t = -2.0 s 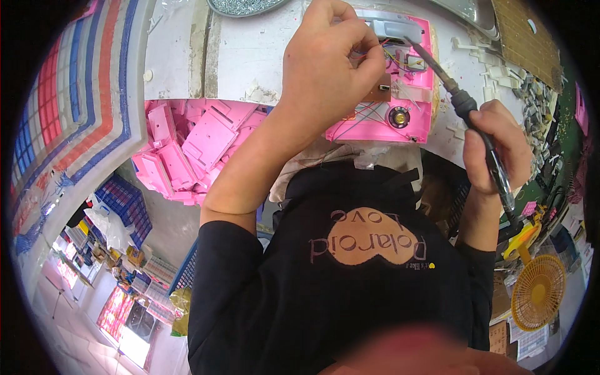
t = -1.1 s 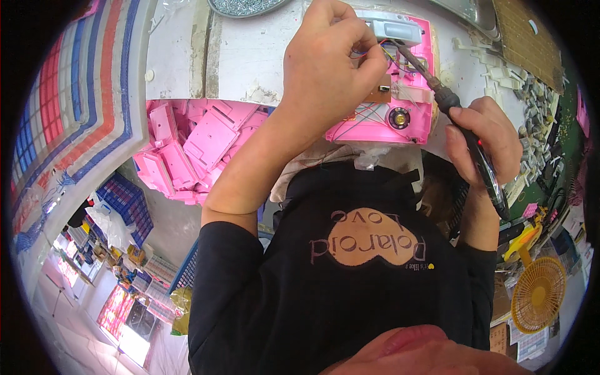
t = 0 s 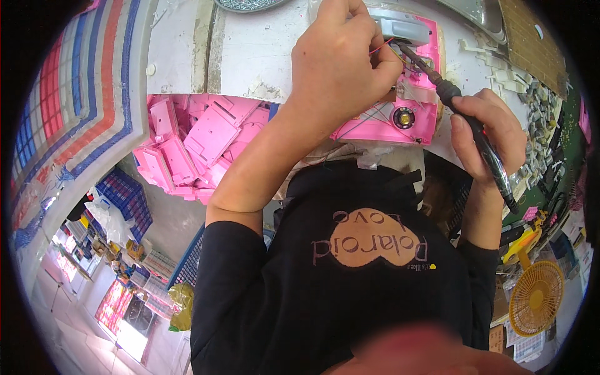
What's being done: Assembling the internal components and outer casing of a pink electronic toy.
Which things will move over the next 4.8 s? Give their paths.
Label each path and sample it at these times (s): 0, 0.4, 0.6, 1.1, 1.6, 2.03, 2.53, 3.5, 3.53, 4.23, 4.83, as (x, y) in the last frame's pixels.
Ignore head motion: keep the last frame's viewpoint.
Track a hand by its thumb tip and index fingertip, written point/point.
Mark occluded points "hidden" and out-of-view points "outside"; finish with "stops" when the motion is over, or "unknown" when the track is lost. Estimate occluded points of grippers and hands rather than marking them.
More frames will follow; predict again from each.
black soldering iron: (459, 108) (465, 104) (468, 109) (473, 113) (477, 116) (480, 119) (487, 111) (481, 163) (478, 161) (471, 153) (478, 159)
thin red wire: (383, 44) (385, 43) (384, 44) (381, 44) (382, 44) (379, 44) (366, 44) stops
left hand: (382, 47)/(371, 45) (380, 47)/(370, 47) (380, 47)/(370, 47) (380, 46)/(372, 40) (380, 47)/(371, 41) (382, 51)/(377, 38) (407, 89)/(409, 78) (402, 104)/(401, 97) (401, 103)/(401, 96) (398, 100)/(399, 94) (399, 105)/(398, 98)
right hand: (447, 112)/(459, 96) (458, 113)/(466, 93) (462, 119)/(470, 99) (469, 126)/(479, 105) unknown

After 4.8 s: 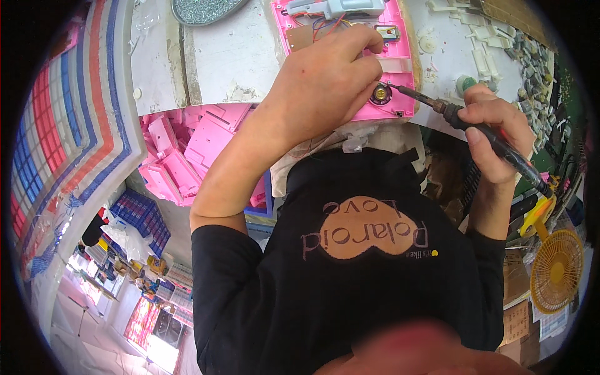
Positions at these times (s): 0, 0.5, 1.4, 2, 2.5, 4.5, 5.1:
black soldering iron: (469, 124) (464, 121) (482, 121) (497, 127) (513, 148) hidden hidden
left hand: (373, 80)/(370, 74) (372, 83)/(376, 74) (372, 84)/(377, 79) (376, 104)/(378, 90) (375, 105)/(389, 74) (367, 39)/(372, 31) (367, 45)/(374, 28)
right hand: (467, 133)/(465, 111) (461, 128)/(457, 109) (484, 133)/(484, 107) (500, 142)/(501, 115) (515, 163)/(520, 141) unknown

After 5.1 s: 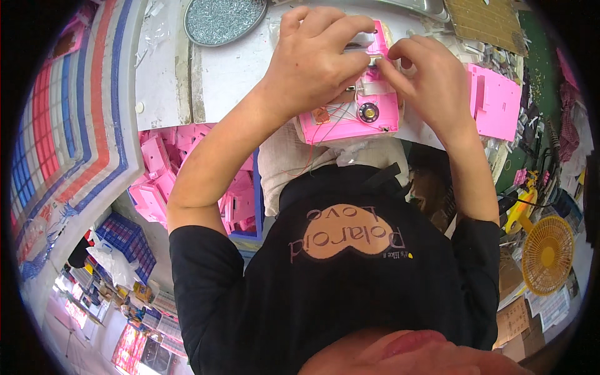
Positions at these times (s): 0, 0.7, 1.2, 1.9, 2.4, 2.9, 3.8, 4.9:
pink plastic back cover: (493, 103) (493, 103) (493, 103) (493, 103) (484, 99) (492, 94) (400, 51) (344, 80)
left hand: (357, 72)/(363, 57) (361, 73)/(365, 56) (363, 73)/(365, 58) (372, 43)/(378, 30) (353, 128)/(366, 114) (443, 154)/(455, 120) (432, 89)/(404, 25) (321, 107)/(291, 71)
right hand: (387, 65)/(401, 64) (385, 62)/(395, 61) (391, 55)/(392, 57) (399, 69)/(400, 55) (489, 131)/(493, 75) (491, 123)/(491, 88) (485, 62)/(483, 28) (381, 96)/(369, 70)

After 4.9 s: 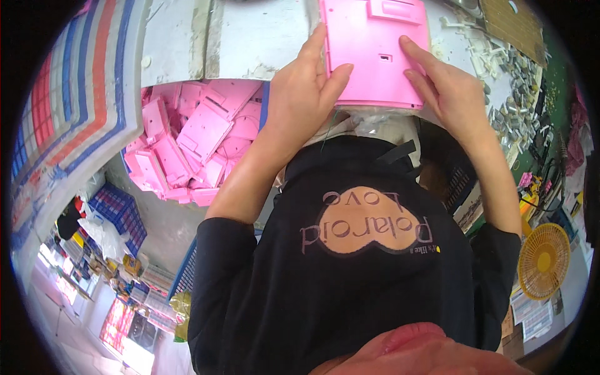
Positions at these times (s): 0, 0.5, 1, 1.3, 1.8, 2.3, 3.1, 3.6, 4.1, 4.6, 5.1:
left hand: (350, 73)/(321, 33) (345, 117)/(335, 115) (344, 108)/(336, 113) (337, 112)/(328, 113) outside outside (333, 8)/(310, 11) (338, 8)/(313, 12) outside outside outside
right hand: (411, 73)/(402, 45) (350, 99)/(327, 78) (352, 98)/(331, 77) (345, 91)/(315, 61) outside outside outside (419, 2)/outside outside outside outside

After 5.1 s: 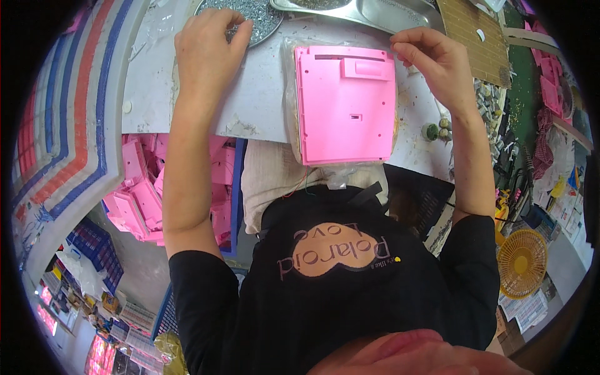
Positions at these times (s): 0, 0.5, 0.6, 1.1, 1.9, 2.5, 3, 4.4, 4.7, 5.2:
electric screwdriver: hidden hidden hidden hidden hidden hidden (510, 57) (502, 200) (477, 214) (465, 208)
left hand: (248, 23)/(236, 22) (237, 42)/(231, 37) (235, 42)/(230, 39) (258, 48)/(248, 51) (285, 139)/(282, 135) (303, 157)/(300, 155) (355, 148)/(359, 144) (216, 6)/(208, 12) (355, 127)/(340, 130) (351, 129)/(341, 129)
right hand: (399, 49)/(392, 42) (415, 90)/(411, 84) (415, 95)/(413, 88) (389, 115)/(391, 105) (387, 111)/(394, 104) (402, 123)/(411, 104) unknown

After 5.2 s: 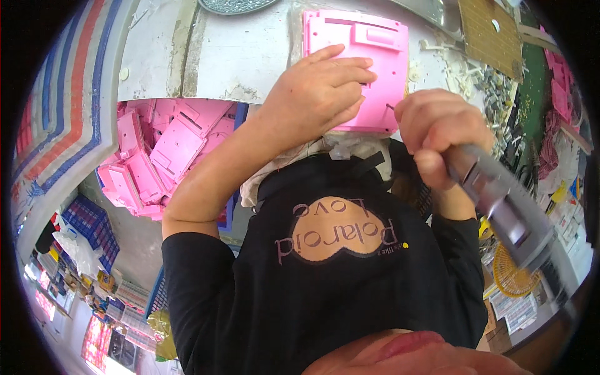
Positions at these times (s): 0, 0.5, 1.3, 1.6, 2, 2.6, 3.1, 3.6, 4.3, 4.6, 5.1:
pink plastic back cover: (356, 71) (354, 66) (357, 67) (355, 63) (354, 63) (346, 65) (347, 59) (347, 59) (353, 65) (351, 69) (347, 70)
electric screwdriver: (484, 183) (494, 128) (493, 15) (512, 26) (509, 68) (476, 44) (483, 34) (488, 39) outside outside outside
left hand: (359, 95)/(349, 94) (359, 103)/(354, 99) (358, 101)/(352, 98) (362, 97)/(362, 90) (344, 88)/(343, 81) (322, 86)/(316, 82) (335, 82)/(320, 85) (335, 83)/(324, 79) (334, 98)/(327, 97) (337, 96)/(328, 99) (338, 94)/(331, 88)
right hand: (412, 154)/(432, 140) (425, 107)/(441, 93) outside/(439, 8) unknown

